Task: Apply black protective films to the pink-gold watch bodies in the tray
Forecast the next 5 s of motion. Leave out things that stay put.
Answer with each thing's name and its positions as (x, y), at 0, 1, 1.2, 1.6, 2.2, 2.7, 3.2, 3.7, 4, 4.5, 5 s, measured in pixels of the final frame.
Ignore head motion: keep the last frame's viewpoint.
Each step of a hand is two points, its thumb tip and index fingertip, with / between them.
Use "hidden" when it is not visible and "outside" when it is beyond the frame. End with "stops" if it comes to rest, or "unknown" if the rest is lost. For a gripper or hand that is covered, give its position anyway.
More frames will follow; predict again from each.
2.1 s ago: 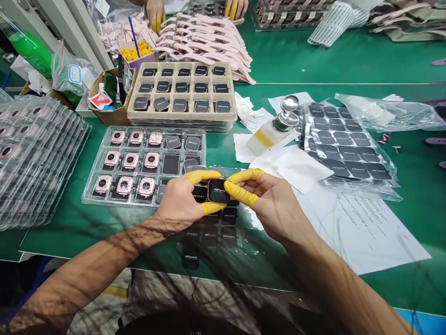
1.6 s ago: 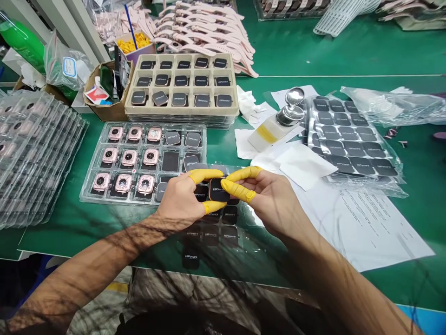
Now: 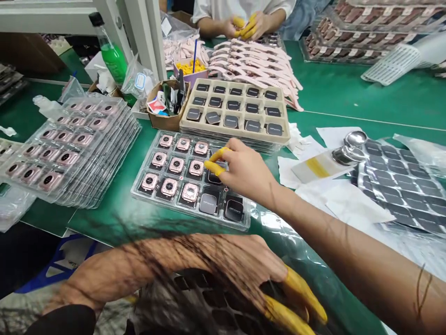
pink-gold watch body: (190, 193) (200, 180) (313, 209) (275, 223) (277, 209) (263, 212) (268, 208) (271, 215) (265, 203) (262, 194) (260, 190)
clear sheet of black films: (209, 302) (230, 304) (255, 267) (261, 264) (281, 255) (255, 254) (261, 250) (270, 250) (275, 241) (270, 238) (278, 246)
small white wipe: hidden hidden hidden (375, 253) (301, 209) (272, 228) (317, 200) (321, 216) hidden hidden hidden
left hand: outside (303, 329)/(310, 322) (297, 253)/(286, 220) (296, 241)/(286, 213) (296, 209)/(275, 195) (283, 232)/(273, 200) (284, 226)/(271, 196) (282, 230)/(277, 200) (282, 224)/(269, 191) (285, 217)/(261, 182) (286, 215)/(257, 178)
right hand: (206, 167)/(209, 165) (213, 181)/(198, 172) (310, 198)/(285, 182) (280, 225)/(281, 230) (310, 204)/(302, 206) (292, 215)/(287, 213) (297, 199)/(304, 201) (297, 202)/(291, 191) (288, 202)/(280, 200) (285, 200)/(275, 201) (290, 198)/(288, 198)

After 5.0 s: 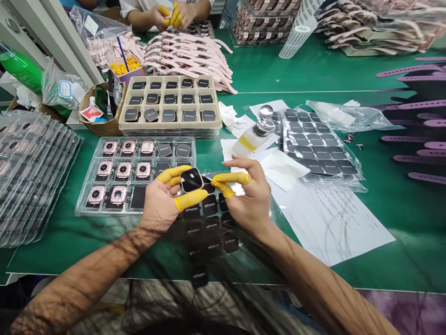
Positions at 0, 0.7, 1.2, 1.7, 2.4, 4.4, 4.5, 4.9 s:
pink-gold watch body: (192, 180) (207, 196) (207, 196) (207, 197) (208, 196) (141, 194) stops
pink-gold watch body: (143, 169) (143, 169) (143, 169) (143, 169) (143, 169) (205, 196) (207, 197) (204, 193)
clear sheet of black films: (211, 226) (207, 233) (207, 235) (205, 234) (203, 236) (211, 245) (212, 246) (209, 240)
black protective film: (208, 185) (208, 196) (208, 196) (208, 197) (209, 196) (141, 194) stops
left hand: (208, 198)/(190, 169) (213, 207)/(208, 183) (211, 208)/(208, 183) (212, 209)/(208, 183) (214, 207)/(210, 186) (213, 208)/(202, 178) (214, 208)/(198, 174) (216, 206)/(205, 181)
right hand: (219, 180)/(214, 181) (206, 197)/(212, 190) (206, 194)/(212, 189) (207, 196)/(214, 191) (205, 192)/(211, 181) (209, 195)/(208, 187) (208, 196)/(204, 185) (239, 184)/(239, 185)

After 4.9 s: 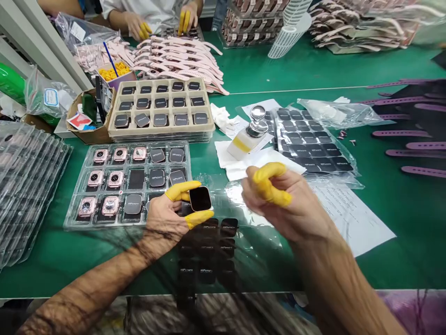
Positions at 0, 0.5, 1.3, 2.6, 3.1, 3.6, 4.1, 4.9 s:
pink-gold watch body: (200, 199) (202, 201) (203, 200) (210, 216) (215, 225) (208, 208) (204, 208) (203, 207)
clear sheet of black films: (207, 251) (202, 253) (203, 250) (230, 247) (228, 254) (213, 237) (210, 238) (211, 241)
black protective film: hidden hidden hidden (205, 193) (215, 190) (208, 208) (204, 208) (203, 207)
left hand: (212, 214)/(200, 188) (213, 216)/(202, 189) (212, 216)/(204, 190) (217, 235)/(211, 198) (224, 244)/(219, 207) (213, 222)/(207, 193) (217, 221)/(207, 194) (217, 222)/(206, 193)
right hand: (235, 191)/(234, 192) (226, 177)/(228, 176) (208, 187)/(210, 187) (213, 195)/(211, 198) (223, 186)/(221, 192) (214, 205)/(216, 206) (204, 211)/(212, 207) (202, 211)/(210, 188)

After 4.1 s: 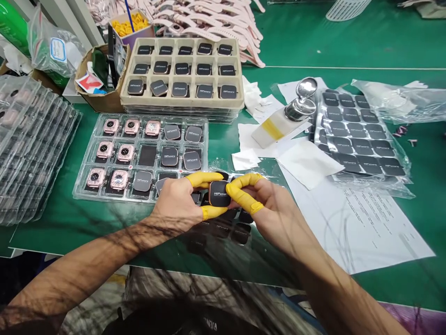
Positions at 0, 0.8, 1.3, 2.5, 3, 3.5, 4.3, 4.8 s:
pink-gold watch body: (219, 194) (218, 192) (198, 147) (146, 155) stops
pink-gold watch body: (153, 128) (153, 128) (153, 128) (224, 170) (227, 188) (216, 182) (219, 191) (215, 184)
clear sheet of black films: (222, 225) (222, 228) (221, 219) (221, 218) (225, 214) (230, 210) (216, 225) (226, 214)
black protective film: (220, 194) (218, 192) (199, 149) (146, 155) stops
small white wipe: (245, 159) (245, 159) (245, 159) (245, 159) (245, 159) (245, 159) (224, 190) (251, 154)
left hand: (232, 210)/(224, 179) (232, 210)/(223, 178) (217, 189)/(220, 193) (231, 205)/(220, 177) unknown
right hand: (221, 197)/(229, 193) (218, 197)/(228, 173) (193, 143)/(193, 145) (218, 150)/(227, 154) (224, 187)/(223, 189) unknown

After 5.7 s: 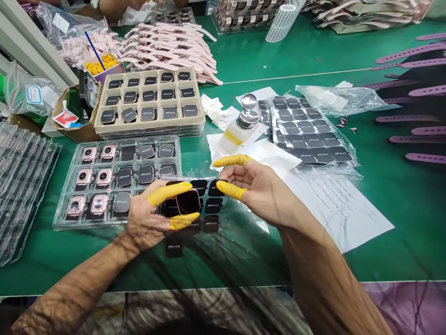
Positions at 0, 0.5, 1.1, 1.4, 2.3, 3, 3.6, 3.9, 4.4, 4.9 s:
clear sheet of black films: (195, 211) (201, 206) (202, 226) (201, 227) (202, 228) (190, 240) (193, 232) stops
black protective film: (215, 188) (219, 180) (194, 202) (192, 202) (193, 202) (186, 206) (187, 195) (188, 196) stops
left hand: (195, 218)/(186, 189) (193, 215)/(179, 186) (198, 214)/(195, 186) (198, 215)/(197, 186) (197, 215)/(195, 188) (187, 195)/(193, 192) (194, 210)/(189, 181) stops
right hand: (215, 188)/(214, 171) (217, 177)/(217, 170) (197, 204)/(204, 192) (192, 205)/(197, 193) (188, 204)/(197, 194) (185, 213)/(187, 194) (183, 193)/(190, 183) (187, 195)/(194, 189) stops

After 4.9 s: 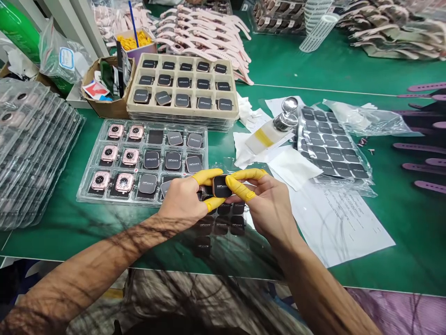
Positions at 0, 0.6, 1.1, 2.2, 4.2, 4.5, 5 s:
pink-gold watch body: (222, 186) (221, 187) (222, 186) (148, 136) (157, 131) stops
pink-gold watch body: (136, 132) (136, 132) (136, 132) (136, 132) (210, 187) (213, 186) (210, 182)
black protective film: (222, 186) (222, 187) (222, 186) (148, 136) (157, 130) stops
small white wipe: hidden hidden hidden hidden hidden (245, 157) (213, 172)
left hand: (222, 199)/(224, 172) (222, 199)/(223, 173) (222, 199)/(224, 174) (229, 199)/(226, 191) (227, 199)/(216, 175) (229, 201)/(218, 173) (231, 202)/(219, 171)
right hand: (225, 184)/(230, 179) (224, 184)/(229, 179) (224, 183)/(228, 179) (158, 128)/(159, 128) (239, 180)/(231, 186) (258, 172)/(261, 166) (219, 184)/(209, 187)

